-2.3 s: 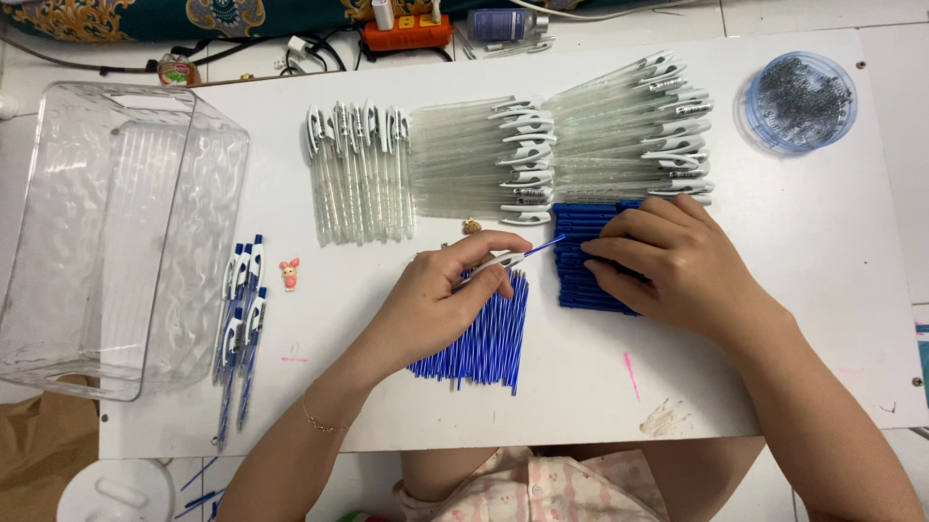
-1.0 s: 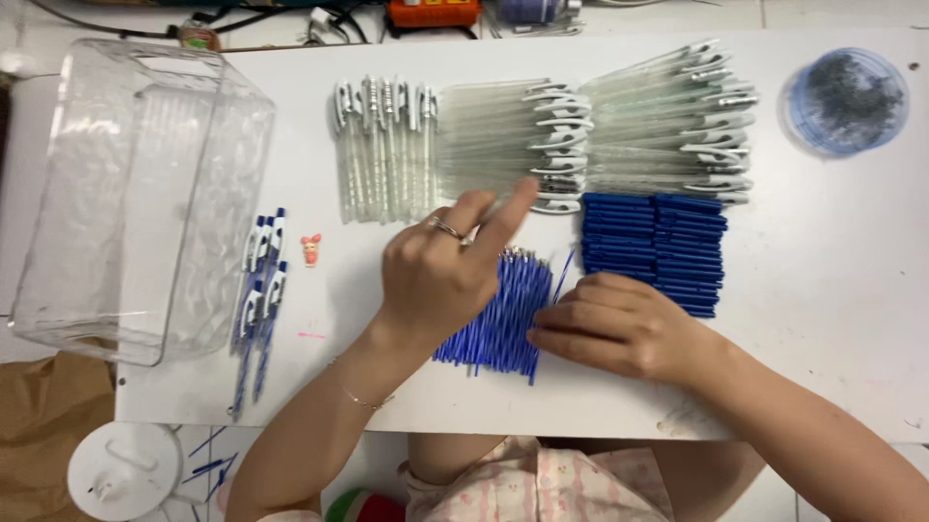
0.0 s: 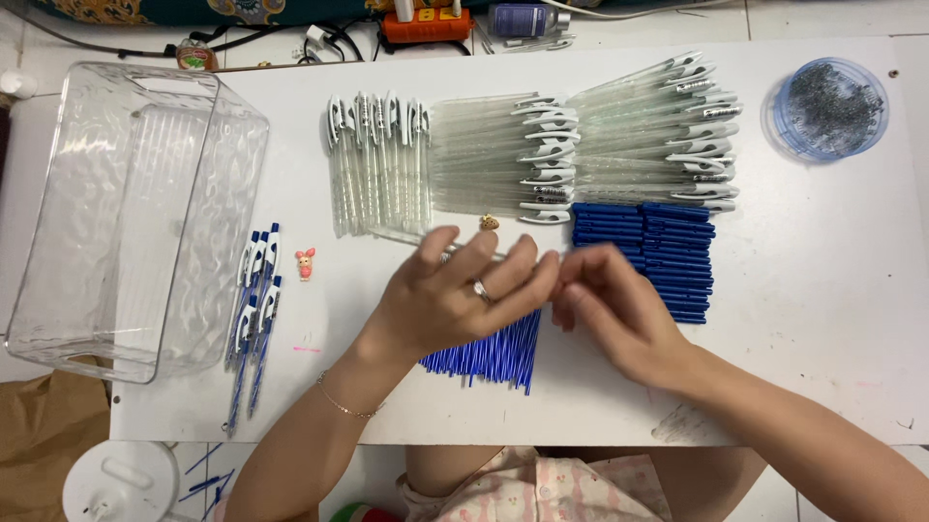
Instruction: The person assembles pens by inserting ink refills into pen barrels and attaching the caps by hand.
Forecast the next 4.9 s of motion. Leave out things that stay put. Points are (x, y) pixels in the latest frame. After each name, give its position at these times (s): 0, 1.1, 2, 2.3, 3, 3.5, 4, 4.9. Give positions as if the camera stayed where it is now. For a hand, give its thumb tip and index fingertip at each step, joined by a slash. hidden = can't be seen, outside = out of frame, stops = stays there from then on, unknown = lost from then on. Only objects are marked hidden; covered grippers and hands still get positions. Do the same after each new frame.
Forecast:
clear pen barrel with white clip: (462, 248) (259, 90) (290, 152) (309, 170) (317, 176) (325, 175) stops
clear pen with white clip: (266, 281) hidden hidden hidden hidden (269, 272) (262, 232) (504, 290)
blue pen cap plunger: (274, 228) hidden hidden hidden hidden (284, 227) (267, 186) (588, 282)
left hand: (546, 265)/(540, 263) (316, 146)/(328, 140) (286, 139)/(286, 133) (301, 157)/(303, 156) (291, 144)/(296, 138) (297, 269)/(274, 264) (273, 244)/(243, 203) (567, 279)/(574, 271)
right hand: (573, 298)/(554, 279) (843, 115)/(864, 62) (824, 109)/(838, 78) (807, 114)/(822, 80) (800, 117)/(813, 84) (798, 123)/(809, 86) (791, 131)/(795, 107) (586, 273)/(583, 281)

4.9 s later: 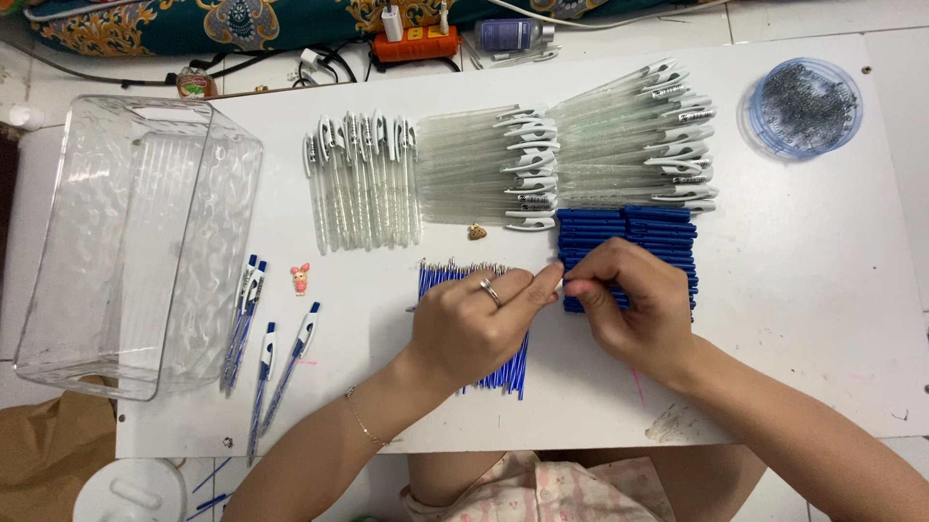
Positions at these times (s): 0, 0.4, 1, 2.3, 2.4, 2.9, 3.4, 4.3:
clear pen with white clip: (491, 296) (481, 291) (463, 277) (679, 216) (690, 208) (800, 161) (751, 170) (686, 135)
blue pen cap plunger: (569, 284) (594, 271) (616, 225) hidden hidden hidden hidden hidden
blue ink refill: hidden hidden hidden (618, 250) (593, 261) (592, 259) (581, 269) (447, 330)
left hand: (549, 282)/(556, 274) (534, 288)/(562, 275) (489, 267)/(526, 246) (548, 306)/(558, 287) (539, 307)/(558, 276) (536, 296)/(541, 309) (526, 302)/(521, 308) (453, 347)/(437, 355)
right hand: (569, 275)/(567, 283) (614, 260)/(620, 262) (631, 227)/(630, 224) (662, 227)/(643, 221) (672, 218)/(652, 215) (809, 147)/(775, 164) (683, 193)/(674, 205) (708, 145)/(703, 126)

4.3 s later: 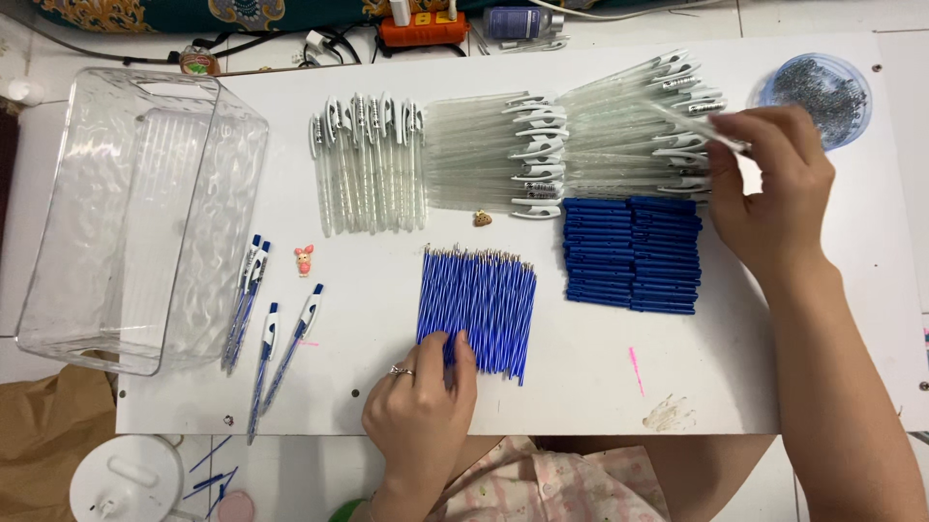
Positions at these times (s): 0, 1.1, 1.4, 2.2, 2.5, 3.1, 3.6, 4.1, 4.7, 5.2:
clear pen with white clip: (700, 128) (644, 158) hidden hidden hidden hidden hidden hidden hidden hidden
clear pen with white clip: (293, 347) (323, 330) (457, 314) (503, 295) (508, 290) (486, 271) (476, 265) (485, 244) (622, 269) (747, 190)
blue pen cap plunger: (318, 289) (345, 282) (533, 283) (595, 285) (591, 285) (602, 237) (598, 262) (597, 267) hidden hidden
left hand: (458, 334)/(442, 341) (341, 314)/(333, 298) (497, 297)/(504, 284) (562, 286)/(571, 283) (545, 281)/(578, 273) (490, 260)/(553, 247) (507, 248)/(546, 245) (506, 240)/(522, 222) (535, 268)/(523, 263) (556, 304)/(570, 303)
right hand: (721, 138)/(718, 119) (664, 169)/(660, 171) (617, 243)/(603, 234) (586, 280)/(585, 287) (582, 280)/(585, 293) (620, 247)/(647, 261) (613, 265)/(627, 278) (613, 269)/(623, 281) (598, 317)/(593, 234) (733, 197)/(707, 202)

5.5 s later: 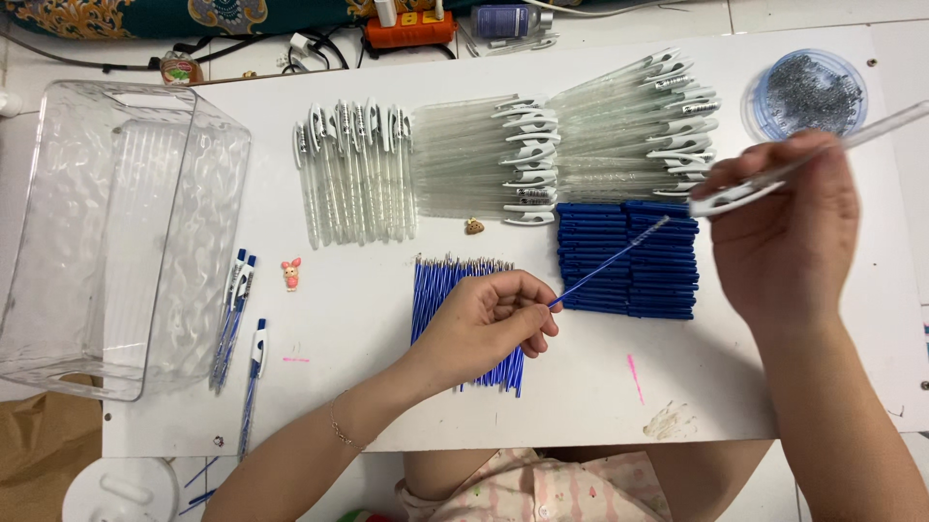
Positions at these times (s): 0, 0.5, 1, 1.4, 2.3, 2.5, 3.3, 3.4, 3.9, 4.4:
clear pen with white clip: (813, 157) (746, 171) (774, 170) (784, 153) hidden hidden hidden hidden hidden hidden
blue ink refill: (607, 262) (579, 269) (434, 336) (436, 331) hidden hidden hidden hidden hidden hidden
left hand: (546, 313)/(557, 311) (523, 321)/(512, 333) (451, 385)/(457, 401) (436, 378)/(432, 403) (516, 334)/(526, 324) (458, 292)/(477, 291) (309, 192)/(300, 197) (313, 195)/(300, 197) (304, 200)/(299, 189) (282, 255)/(262, 241)
right hand: (823, 153)/(786, 159) (682, 200)/(673, 205) (703, 196)/(697, 205) (728, 158)/(729, 167) (564, 318)/(532, 311) (564, 312)/(576, 276) (590, 258)/(597, 225) stops

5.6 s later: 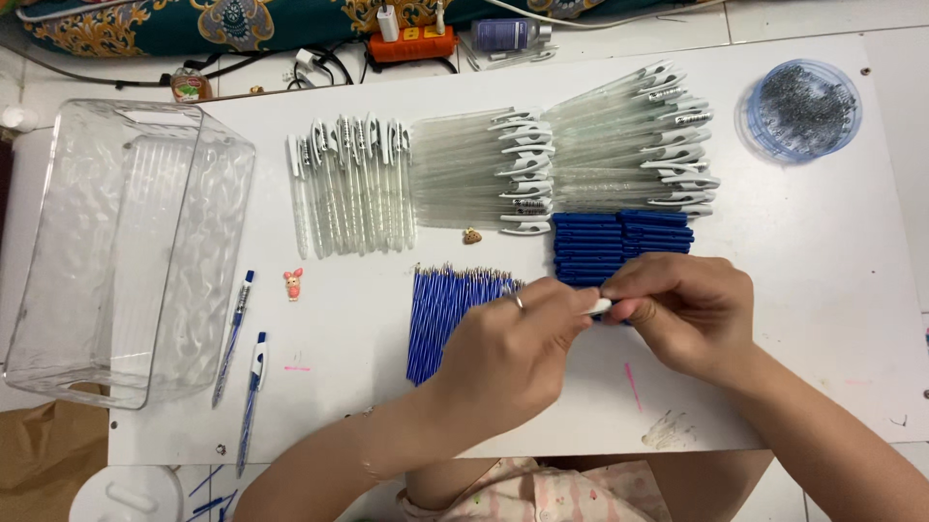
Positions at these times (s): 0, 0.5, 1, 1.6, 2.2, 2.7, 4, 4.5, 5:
clear pen with white clip: (523, 322) (467, 257) (468, 263) (470, 264) (471, 265) (499, 275) (396, 249) (388, 260) (457, 288)
blue pen cap plunger: (614, 303) (658, 206) (600, 260) (591, 297) (585, 294) hidden hidden hidden hidden
blue ink refill: hidden hidden hidden hidden hidden (556, 278) (504, 339) (502, 356) hidden
left hand: (574, 321)/(596, 296) (495, 245)/(533, 219) (485, 253)/(529, 216) (484, 260)/(533, 222) (497, 253)/(542, 231) (565, 275)/(592, 265) (488, 208)/(511, 210) (517, 243)/(524, 228) (561, 284)/(542, 294)
right hand: (618, 302)/(612, 297) (666, 232)/(691, 233) (606, 266)/(615, 269) (595, 299)/(611, 304) (592, 290)/(606, 298) (593, 291)/(590, 251) (503, 394)/(487, 396) (506, 399)/(477, 385) (565, 272)/(540, 260)

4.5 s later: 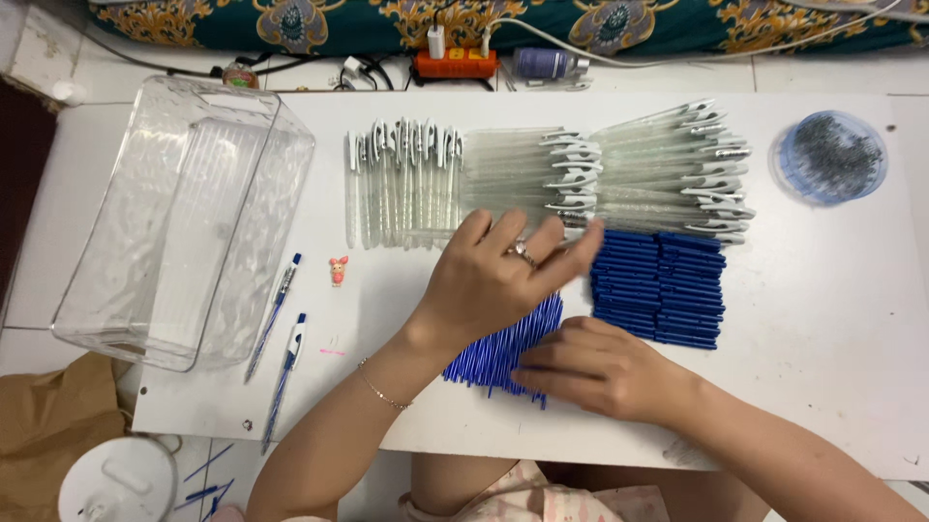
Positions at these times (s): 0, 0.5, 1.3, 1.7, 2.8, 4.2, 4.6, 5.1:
clear pen with white clip: (493, 232) (528, 268) (523, 266) (490, 198) hidden hidden hidden hidden
clear pen with white clip: (273, 316) (273, 316) (273, 316) (273, 316) (273, 316) (400, 277) (580, 257) (564, 275)
left hand: (577, 243)/(584, 231) (610, 288)/(591, 296) (592, 276)/(590, 283) (528, 194)/(532, 197) (320, 284)/(308, 295) (432, 262)/(433, 250) (580, 248)/(591, 237) (568, 278)/(585, 267)
right hand: (549, 392)/(517, 379) (604, 283)/(578, 271) (620, 275)/(603, 265) (835, 151)/(834, 138) (720, 131)/(712, 130) (643, 249)/(633, 215) (682, 237)/(671, 239) (680, 256)/(675, 262)

